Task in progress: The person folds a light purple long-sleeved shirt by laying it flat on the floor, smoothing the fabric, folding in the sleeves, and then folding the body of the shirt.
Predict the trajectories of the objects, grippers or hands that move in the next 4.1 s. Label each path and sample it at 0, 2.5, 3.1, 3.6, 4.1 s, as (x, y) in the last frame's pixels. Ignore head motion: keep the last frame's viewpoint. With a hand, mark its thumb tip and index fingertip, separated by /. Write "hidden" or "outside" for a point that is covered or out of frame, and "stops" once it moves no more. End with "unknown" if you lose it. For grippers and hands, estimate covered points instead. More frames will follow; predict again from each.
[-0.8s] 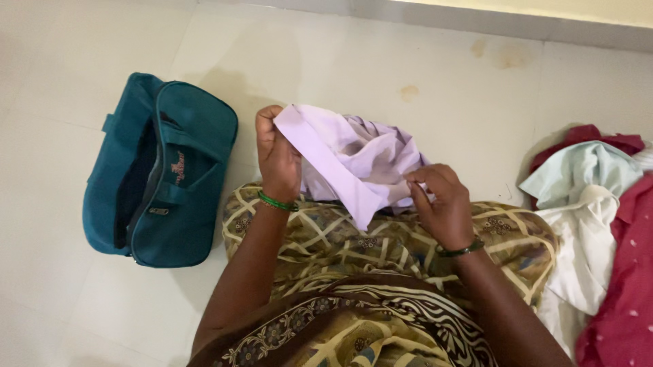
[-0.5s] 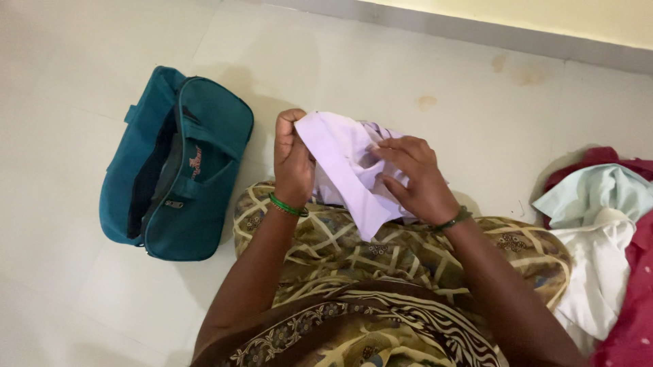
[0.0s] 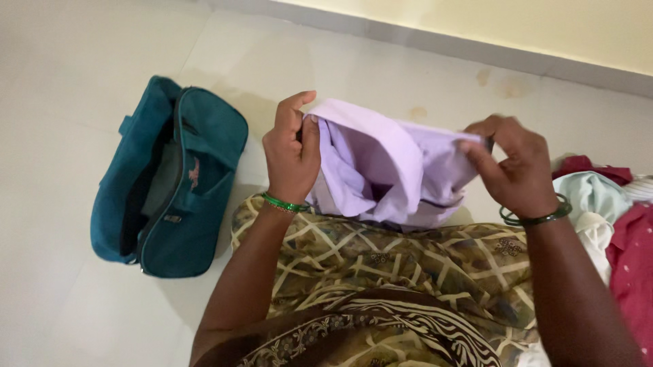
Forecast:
light purple long-sleeved shirt: (380, 168) (472, 61) (509, 65) (488, 72) (460, 86)
left hand: (310, 117)/(309, 94) outside outside outside outside
right hand: (462, 145)/(465, 141) outside outside outside outside

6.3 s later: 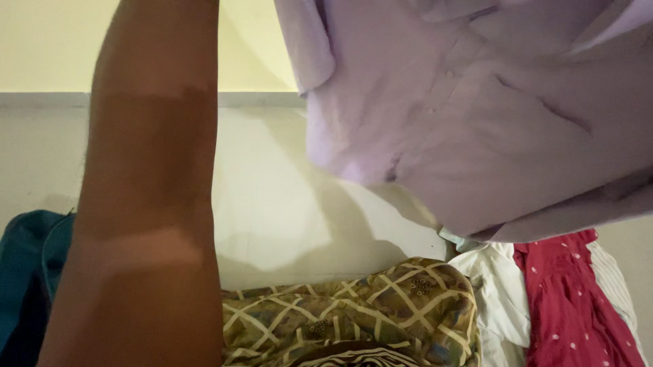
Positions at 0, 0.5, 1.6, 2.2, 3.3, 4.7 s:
light purple long-sleeved shirt: (469, 102) (385, 132) (303, 182) (292, 189) (302, 193) (307, 200)
right hand: (550, 201)/(548, 173) (430, 253)/(414, 217) (201, 274)/(197, 264) (361, 259)/(358, 252) (428, 270)/(419, 258) (354, 235)/(341, 193)

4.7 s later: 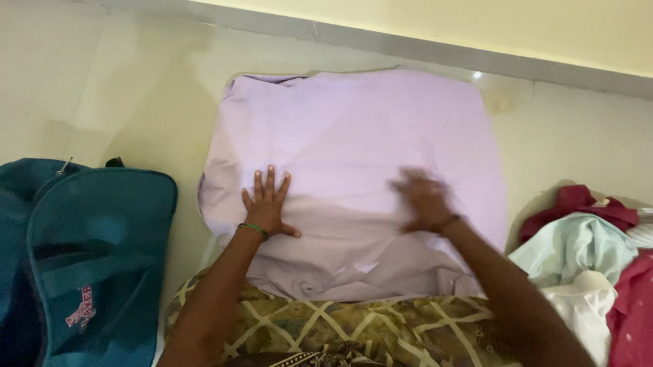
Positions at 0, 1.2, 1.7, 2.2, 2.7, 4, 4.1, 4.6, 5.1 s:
light purple long-sleeved shirt: (352, 186) (343, 178) (335, 191) (342, 197) (350, 195) (346, 174) (347, 172) (350, 172) (348, 159)
left hand: (299, 239)/(288, 174) (256, 82)/(249, 64) (234, 128)/(239, 116) (334, 107)/(326, 81) (274, 48)/(273, 45) (237, 64)/(220, 40) (253, 88)/(245, 62) (255, 116)/(244, 93) (282, 164)/(271, 139)
right hand: (400, 235)/(393, 182) (413, 94)/(404, 65) (398, 161)/(394, 152) (401, 163)/(394, 152) (402, 164)/(395, 153) (429, 79)/(435, 64) (409, 95)/(412, 81) (392, 118)/(400, 95) (336, 156)/(339, 129)

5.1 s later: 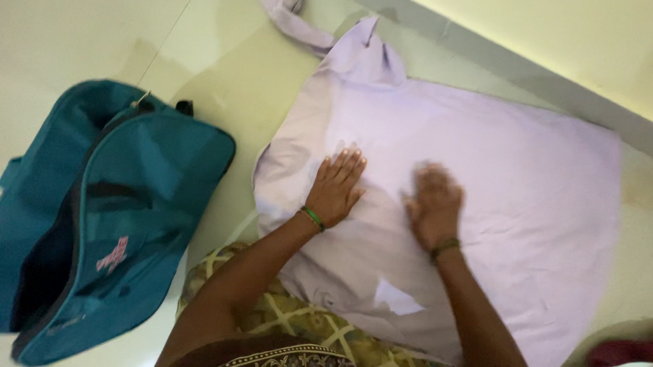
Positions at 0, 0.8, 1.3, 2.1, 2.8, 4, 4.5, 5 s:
light purple long-sleeved shirt: (434, 209) (429, 227) (445, 230) (431, 225) (439, 238) (447, 233) (435, 234) (433, 243)
left hand: (358, 185)/(357, 153) (323, 216)/(314, 179) (316, 275)/(318, 218) (307, 290)/(319, 248) (304, 300)/(310, 292) (290, 219)/(298, 211) (298, 220)/(301, 207) (279, 232)/(282, 218)
right hand: (417, 197)/(433, 170) (488, 250)/(521, 229) (524, 306)/(562, 304) (527, 341)/(532, 314) (508, 366)/(502, 360) (464, 320)/(455, 308) (425, 311)/(417, 300) (414, 312)/(405, 301)

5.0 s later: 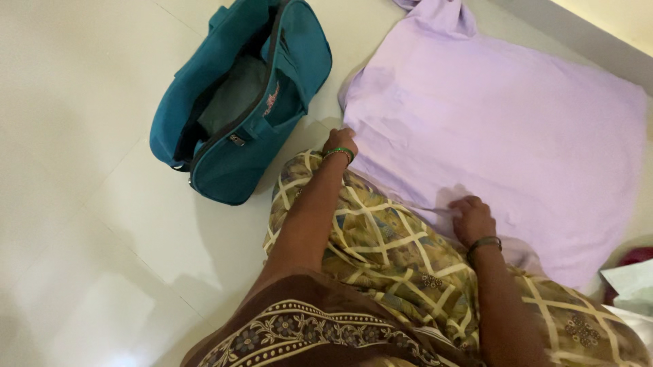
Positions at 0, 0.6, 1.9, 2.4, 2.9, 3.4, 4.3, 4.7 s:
light purple long-sleeved shirt: (492, 151) (489, 151) (492, 157) (496, 151) (504, 128) (507, 131) (514, 133) (518, 128)
left hand: (349, 142)/(351, 132) (343, 141)/(350, 130) (350, 108)/(340, 108) (382, 109)/(380, 94) (420, 134)/(428, 114) (402, 118)/(389, 126) (398, 125)/(385, 116) (396, 120)/(378, 114)
right hand: (463, 215)/(455, 208) (412, 228)/(412, 221) (430, 232)/(432, 217) (429, 123)/(432, 119) (415, 82)/(404, 70) (433, 71)/(423, 65) (429, 95)/(422, 81) (447, 79)/(441, 72)

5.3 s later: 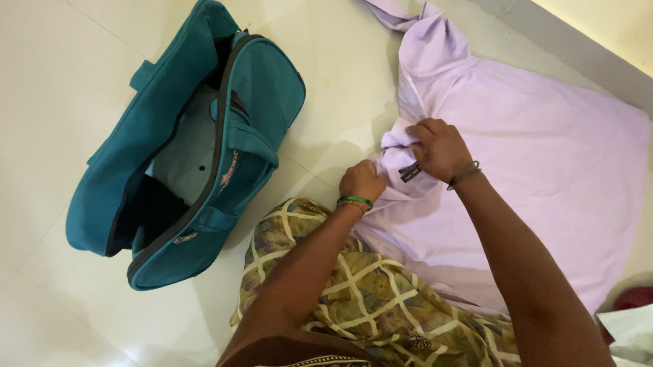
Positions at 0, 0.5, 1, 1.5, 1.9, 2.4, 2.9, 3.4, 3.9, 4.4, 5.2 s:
light purple long-sleeved shirt: (502, 187) (500, 184) (495, 183) (495, 185) (498, 190) (489, 192) (495, 193) (487, 194) (488, 193) (491, 197) (495, 181)
left hand: (385, 174)/(373, 175) (382, 171)/(372, 176) (371, 162)/(366, 153) (368, 157)/(372, 143) (367, 140)/(365, 137) (372, 159)/(348, 139) (378, 139)/(368, 115) (371, 130)/(366, 118) (312, 104)/(318, 115) (361, 129)/(351, 111) (385, 90)/(391, 70)
right hand: (418, 145)/(411, 133) (432, 127)/(433, 120) (426, 156)/(414, 144) (412, 140)/(400, 136) (392, 131)/(383, 115) (422, 159)/(431, 140) (420, 126)/(417, 108) (409, 150)/(422, 125) (379, 160)/(385, 133) (493, 203)/(515, 189) (535, 184)/(545, 172)

